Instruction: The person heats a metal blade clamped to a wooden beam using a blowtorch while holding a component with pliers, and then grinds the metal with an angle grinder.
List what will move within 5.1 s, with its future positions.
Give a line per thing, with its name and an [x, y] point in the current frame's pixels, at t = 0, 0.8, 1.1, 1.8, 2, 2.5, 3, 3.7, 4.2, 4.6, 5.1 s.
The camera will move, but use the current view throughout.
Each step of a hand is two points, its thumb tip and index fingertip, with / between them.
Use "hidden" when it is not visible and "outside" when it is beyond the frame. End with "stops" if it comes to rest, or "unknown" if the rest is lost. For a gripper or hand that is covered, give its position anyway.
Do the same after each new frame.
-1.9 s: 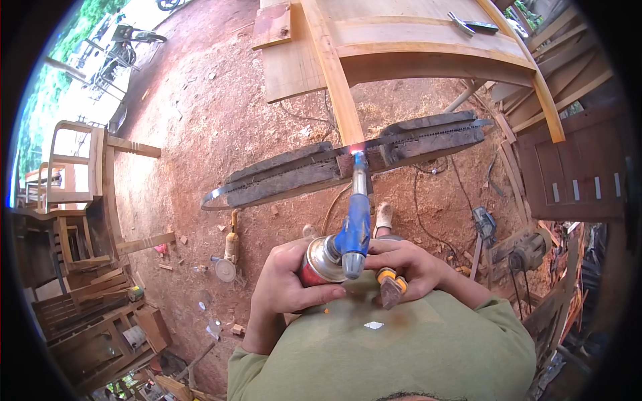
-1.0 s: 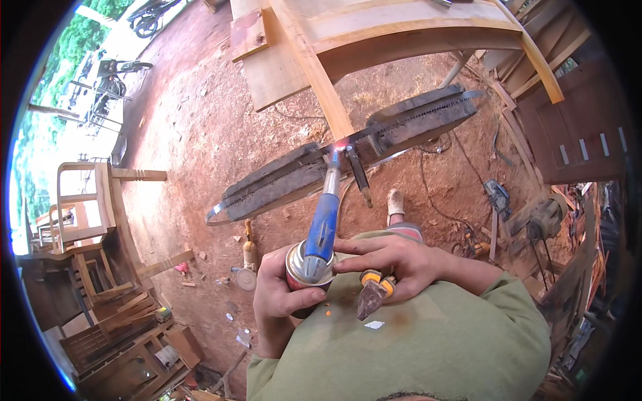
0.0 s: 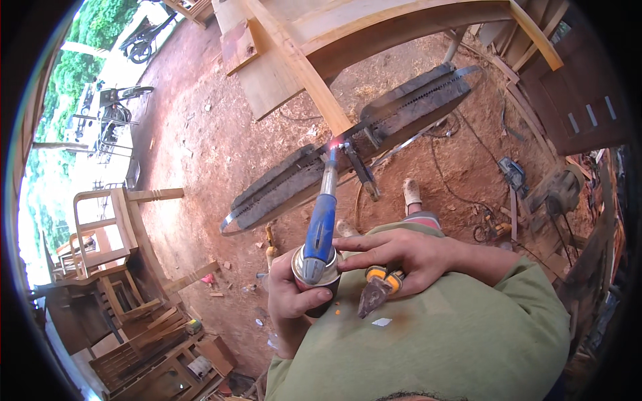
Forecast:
blue blowtorch on gas canister: [318, 249] [317, 249] [320, 247] [292, 250] [291, 251] [294, 249] [301, 245] [349, 244] [369, 240] [375, 239] [379, 239]
pliers with yellow and black handles: [380, 284] [380, 284] [384, 281] [422, 216] [422, 194] [433, 196] [429, 220] [438, 233] [432, 265] [434, 264] [437, 255]
left hand: [330, 296]/[329, 255] [326, 294]/[325, 253] [330, 295]/[328, 255] [295, 294]/[300, 250] [294, 294]/[301, 254] [295, 292]/[303, 253] [306, 289]/[308, 252] [357, 282]/[341, 252] [368, 273]/[351, 250] [378, 275]/[354, 246] [383, 273]/[360, 244]
right hand: [381, 295]/[340, 266] [381, 296]/[342, 267] [384, 297]/[344, 265] [403, 261]/[395, 214] [405, 242]/[404, 202] [426, 228]/[425, 210] [423, 235]/[425, 229] [412, 262]/[416, 237] [412, 291]/[407, 266] [414, 293]/[414, 269] [418, 287]/[417, 265]

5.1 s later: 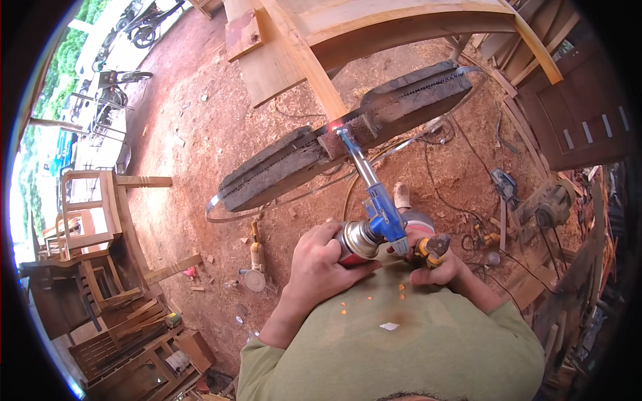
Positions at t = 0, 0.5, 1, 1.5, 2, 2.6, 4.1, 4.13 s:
blue blowtorch on gas canister: [373, 230] [374, 227] [369, 224] [362, 223] [358, 221] [354, 219] [344, 222] [343, 222]
pliers with yellow and black handles: [431, 251] [433, 237] [435, 233] [461, 220] [460, 224] [456, 217] [452, 206] [452, 206]
left hand: [375, 266]/[352, 234] [371, 260]/[353, 234] [368, 254]/[348, 231] [359, 250]/[340, 228] [349, 243]/[336, 225] [341, 238]/[332, 223] [333, 235]/[326, 221] [333, 235]/[326, 221]
right hand: [411, 283]/[411, 260] [413, 271]/[411, 250] [417, 265]/[410, 245] [441, 246]/[440, 229] [437, 249]/[436, 233] [432, 235]/[432, 218] [428, 234]/[429, 209] [428, 233]/[429, 209]

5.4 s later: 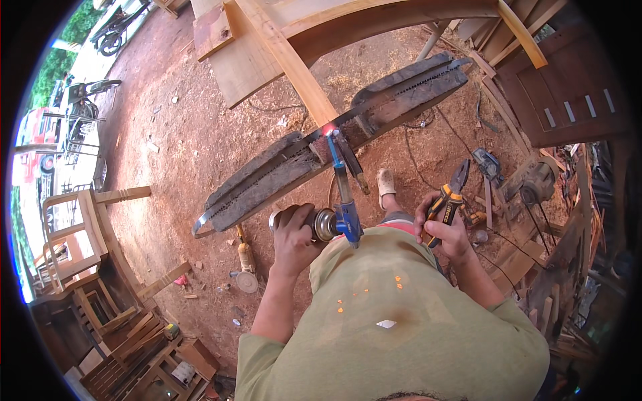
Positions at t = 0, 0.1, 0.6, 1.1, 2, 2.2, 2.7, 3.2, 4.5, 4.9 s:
left hand: [328, 235]/[317, 222] [328, 235]/[317, 222] [327, 235]/[318, 221] [326, 235]/[316, 222] [325, 232]/[316, 221] [326, 229]/[318, 216] [326, 228]/[319, 214] [327, 227]/[318, 215] [323, 228]/[313, 214] [318, 228]/[309, 212]

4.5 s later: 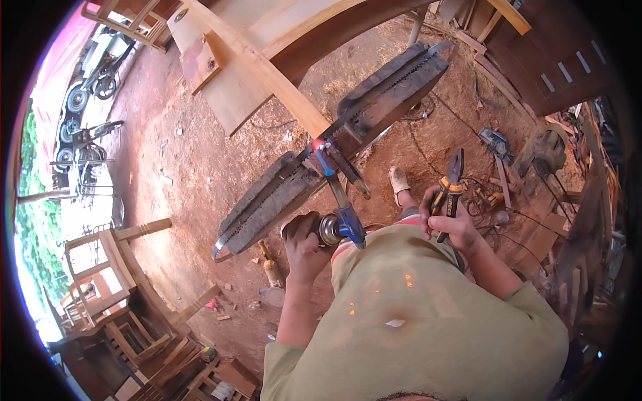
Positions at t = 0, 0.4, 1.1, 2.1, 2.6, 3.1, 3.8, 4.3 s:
blue blowtorch on gas canister: [339, 225] [336, 225] [312, 247] [261, 249] [260, 249] [261, 253] [286, 249] [296, 243]
pliers with yellow and black handles: [450, 188] [447, 189] [445, 188] [450, 193] [452, 194] [450, 195] [441, 202] [391, 254]
left hand: [335, 236]/[323, 226] [331, 237]/[319, 224] [332, 269]/[323, 247] [275, 298]/[285, 246] [275, 296]/[284, 243] [275, 298]/[285, 246] [295, 291]/[299, 245] [309, 285]/[314, 251]
right hand: [431, 222]/[427, 198] [429, 222]/[424, 199] [427, 221]/[423, 198] [430, 225]/[426, 201] [432, 226]/[428, 203] [431, 226]/[427, 203] [423, 241]/[420, 213] [387, 298]/[365, 278]

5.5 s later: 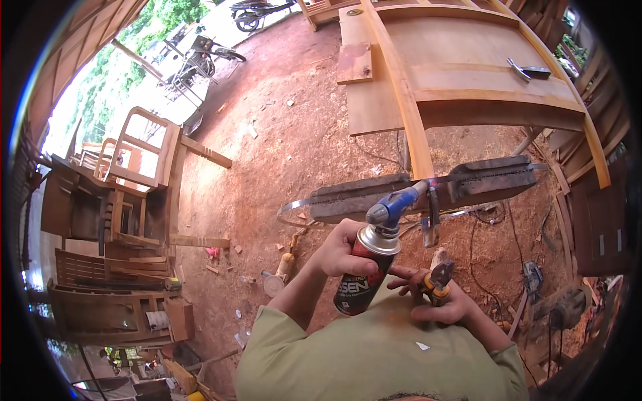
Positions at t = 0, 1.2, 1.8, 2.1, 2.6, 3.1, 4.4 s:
blue blowtorch on gas canister: [380, 234] [363, 240] [355, 244] [357, 243] [349, 243] [338, 247] [375, 266]
pliers with yellow and black handles: [436, 284] [417, 295] [410, 300] [410, 299] [430, 287] [499, 252] [454, 234]
left hand: [372, 270]/[385, 250] [353, 273]/[369, 243] [343, 279]/[364, 233] [342, 280]/[365, 234] [337, 277]/[354, 234] [323, 288]/[343, 230] [361, 312]/[370, 277]
right hand: [414, 321]/[409, 288] [403, 322]/[388, 285] [398, 325]/[379, 281] [397, 324]/[379, 285] [410, 310]/[402, 280] [466, 283]/[479, 255] [459, 274]/[451, 253]

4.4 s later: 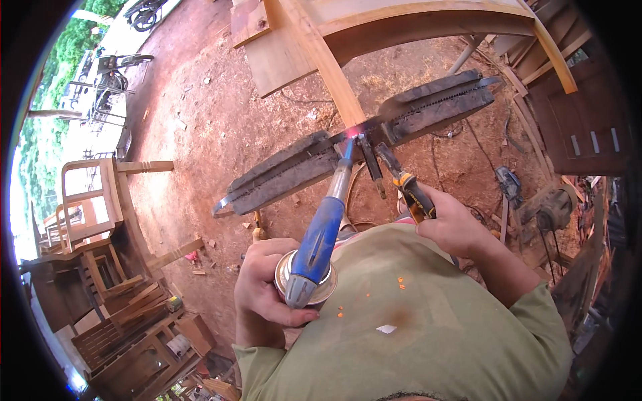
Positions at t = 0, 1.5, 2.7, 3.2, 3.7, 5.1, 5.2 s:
blue blowtorch on gas canister: [313, 259] [302, 261] [298, 259] [297, 258] [295, 256] [279, 243] [278, 243]
pliers with yellow and black handles: [404, 181] [387, 168] [385, 167] [385, 167] [384, 167] [382, 161] [382, 161]
left hand: [315, 315]/[312, 272] [300, 314]/[300, 274] [296, 312]/[294, 273] [296, 312]/[294, 273] [293, 311]/[291, 272] [277, 297]/[275, 256] [276, 297]/[274, 256]
right hand: [422, 228]/[406, 204] [393, 204]/[387, 175] [393, 210]/[389, 175] [391, 204]/[393, 184] [392, 201]/[395, 186] stops

